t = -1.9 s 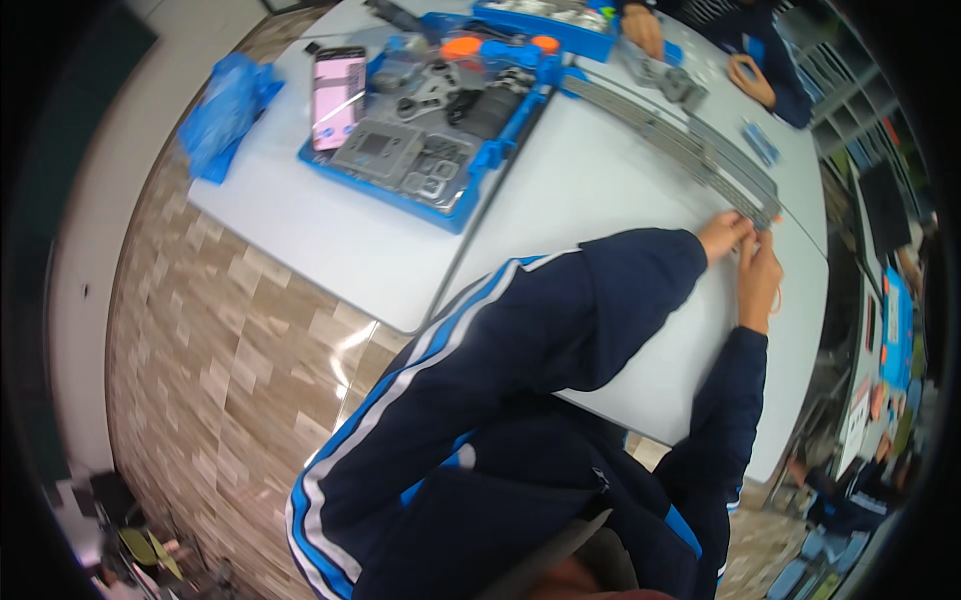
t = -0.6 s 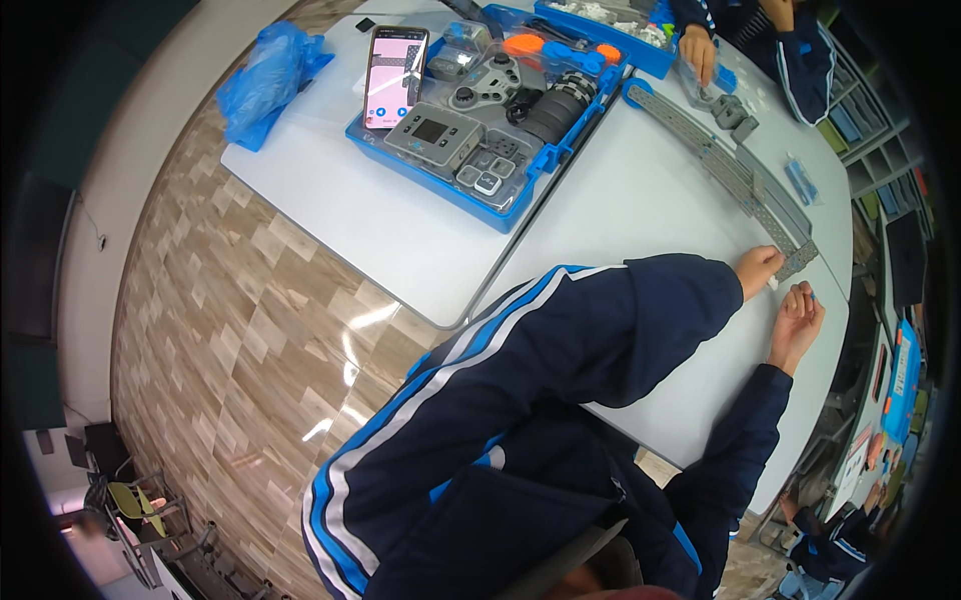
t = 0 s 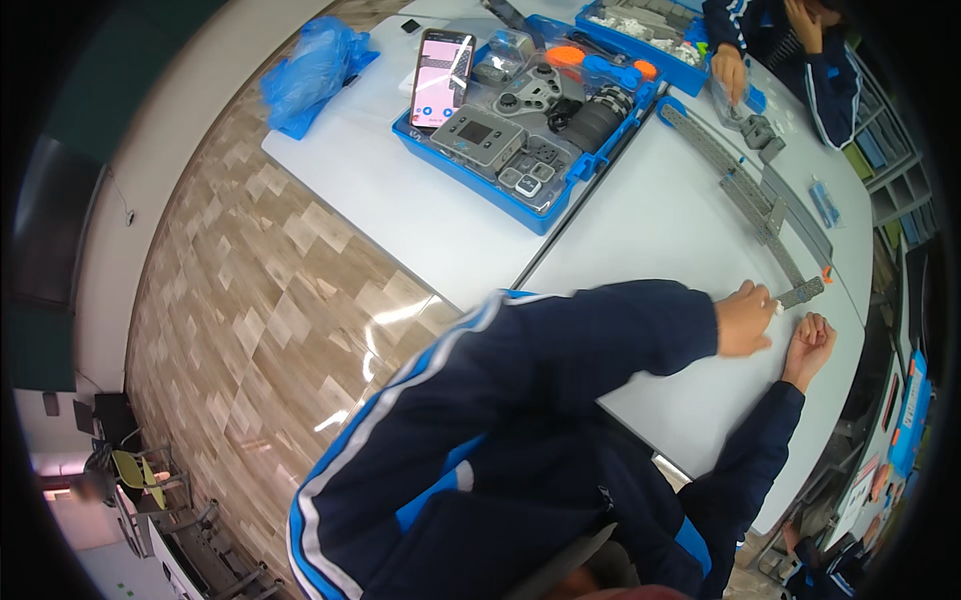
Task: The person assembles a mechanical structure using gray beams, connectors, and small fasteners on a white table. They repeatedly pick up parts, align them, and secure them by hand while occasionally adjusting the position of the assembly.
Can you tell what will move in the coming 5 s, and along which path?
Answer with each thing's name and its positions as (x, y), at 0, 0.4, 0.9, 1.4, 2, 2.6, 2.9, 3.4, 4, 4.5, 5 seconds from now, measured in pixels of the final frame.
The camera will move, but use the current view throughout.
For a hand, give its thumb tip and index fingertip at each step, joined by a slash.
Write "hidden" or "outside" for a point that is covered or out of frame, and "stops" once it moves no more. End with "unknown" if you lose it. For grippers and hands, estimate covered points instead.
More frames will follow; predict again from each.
gray beam assembly: (743, 190) (743, 190) (743, 190) (743, 190) (743, 190) (743, 190) (743, 190) (743, 190) (747, 203) (815, 200) (777, 273)
left hand: (765, 342)/(771, 308) (444, 107)/(473, 83) (411, 96)/(442, 76) (418, 95)/(447, 77) (436, 110)/(470, 85) (697, 320)/(707, 308) (741, 303)/(742, 291) (756, 296)/(755, 284) (761, 255)/(754, 249) (789, 163)/(786, 178) (736, 186)/(721, 190)
right hand: (828, 321)/(824, 330) (826, 320)/(822, 332) (827, 322)/(822, 333) (827, 322)/(822, 333) (811, 305)/(809, 305) (803, 301)/(809, 293) (801, 301)/(807, 293) (817, 288)/(820, 279) (813, 267)/(798, 263) (879, 292)/(870, 272) (853, 343)/(844, 338)

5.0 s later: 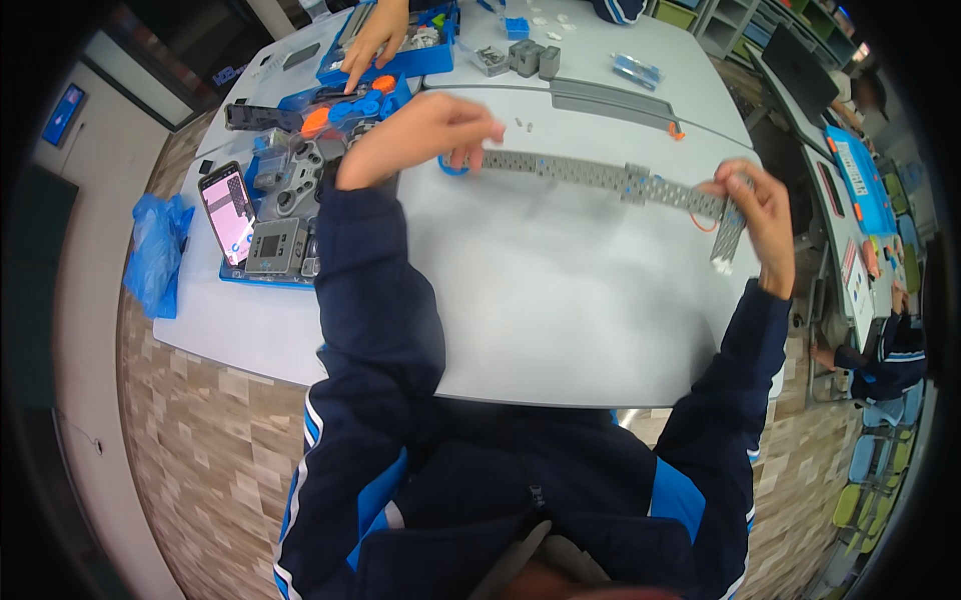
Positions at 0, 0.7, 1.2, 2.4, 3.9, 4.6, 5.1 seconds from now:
gray beam assembly: (598, 175) (563, 206) (551, 170) (556, 174) (556, 174) (555, 157) (557, 160)
small gray pin: (518, 122) hidden hidden (597, 131) hidden hidden hidden
left hand: (496, 132)/(492, 144) (534, 120)/(535, 114) (525, 133)/(525, 125) (583, 121)/(595, 113) (611, 224)/(606, 214) (646, 195)/(643, 186) (641, 192)/(644, 185)
right hand: (729, 179)/(717, 181) (676, 231)/(669, 232) (656, 175)/(649, 173) (598, 146)/(607, 112) (675, 210)/(667, 215) (638, 225)/(641, 234) (674, 213)/(665, 215)

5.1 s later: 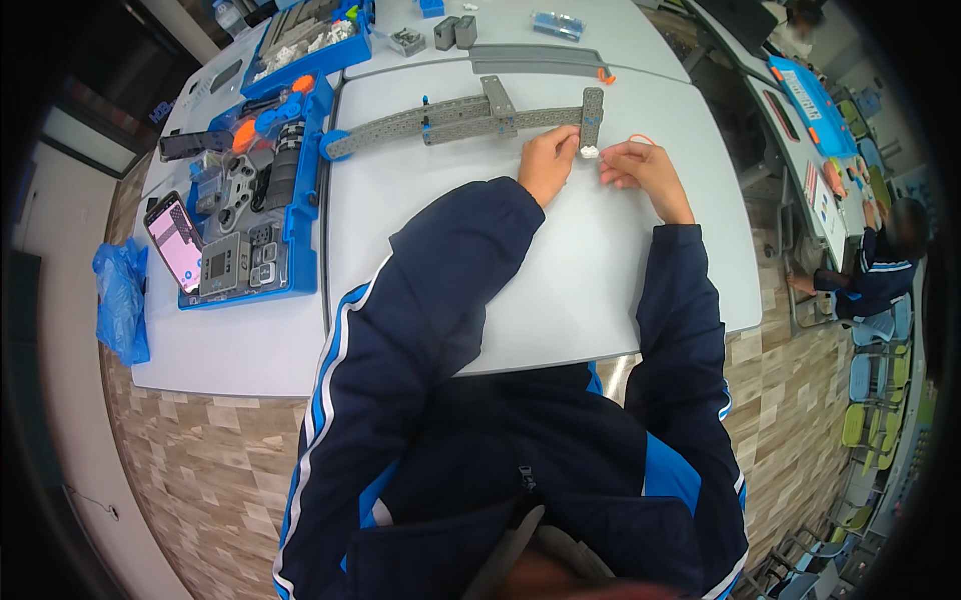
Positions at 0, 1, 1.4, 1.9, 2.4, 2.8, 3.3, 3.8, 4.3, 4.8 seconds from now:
gray beam assembly: (471, 118) (465, 119) (465, 120) (465, 120) (450, 124) (451, 125) (450, 126) (448, 125) (448, 125) (461, 122)
left hand: (575, 140)/(578, 134) (589, 133)/(599, 136) (587, 133)/(597, 137) (586, 139)/(595, 138) (597, 143)/(603, 140) (598, 143)/(601, 139) (598, 142)/(601, 140) (593, 143)/(597, 142) (591, 140)/(593, 141) (583, 144)/(588, 142)
right hand: (613, 155)/(604, 159) (623, 137)/(618, 133) (602, 145)/(607, 138) (592, 146)/(597, 142) (601, 140)/(606, 136) (610, 145)/(613, 138) (604, 149)/(609, 144) (597, 150)/(605, 150) stops

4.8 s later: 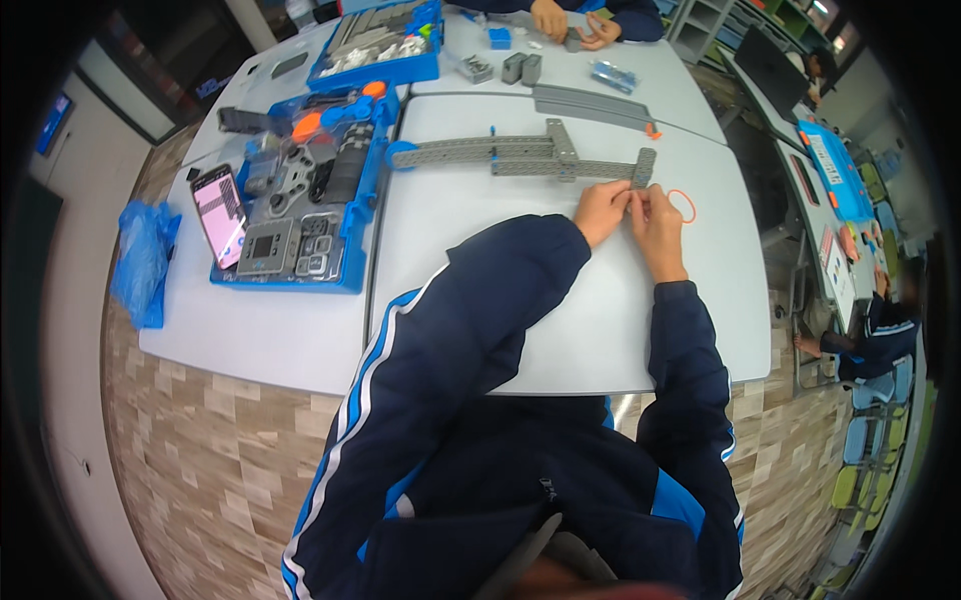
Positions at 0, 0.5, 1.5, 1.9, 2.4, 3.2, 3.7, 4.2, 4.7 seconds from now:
gray beam assembly: (533, 156) (558, 155) (540, 83) stops
left hand: (626, 193)/(631, 191) (623, 193)/(625, 187) (599, 162)/(604, 159) (598, 162)/(606, 161) stops
right hand: (634, 197)/(642, 199) (643, 192)/(645, 197) (610, 217)/(609, 211) (627, 150)/(626, 148) (727, 94)/(712, 90) (741, 104)/(726, 94) (745, 102)/(729, 94) (787, 178)/(766, 169) (819, 473)/(816, 459)

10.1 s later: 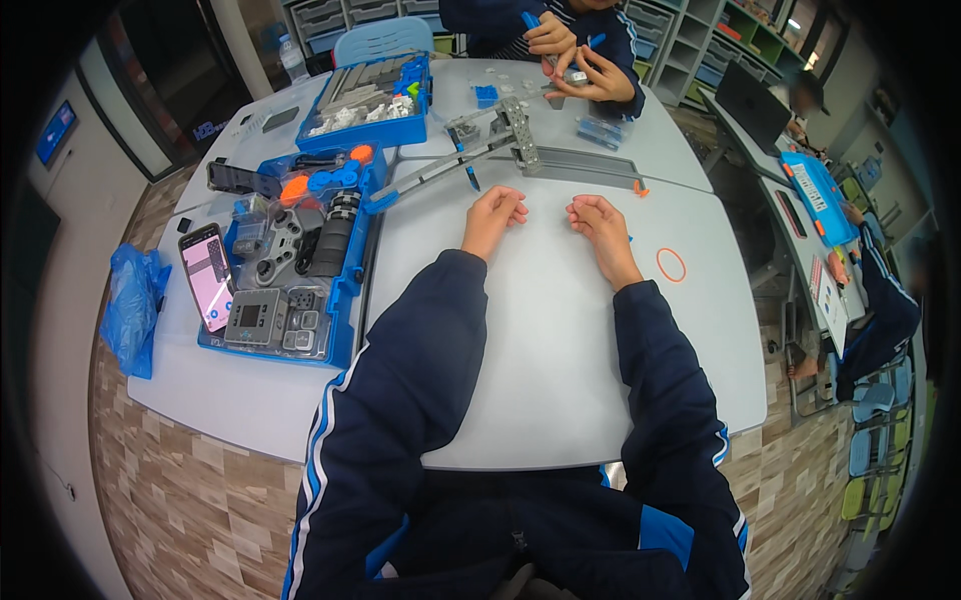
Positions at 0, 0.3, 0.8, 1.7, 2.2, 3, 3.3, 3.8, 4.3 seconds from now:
gray beam assembly: (494, 139) (494, 139) (494, 139) (494, 139) (494, 139) (494, 139) (494, 139) (494, 139) (504, 177)
left hand: (514, 195)/(523, 200) (515, 195)/(523, 200) (516, 195)/(524, 200) (517, 195)/(525, 200) (519, 195)/(524, 196) (530, 204)/(530, 198) (539, 212)/(531, 201) (539, 195)/(530, 200) (543, 208)/(531, 198)

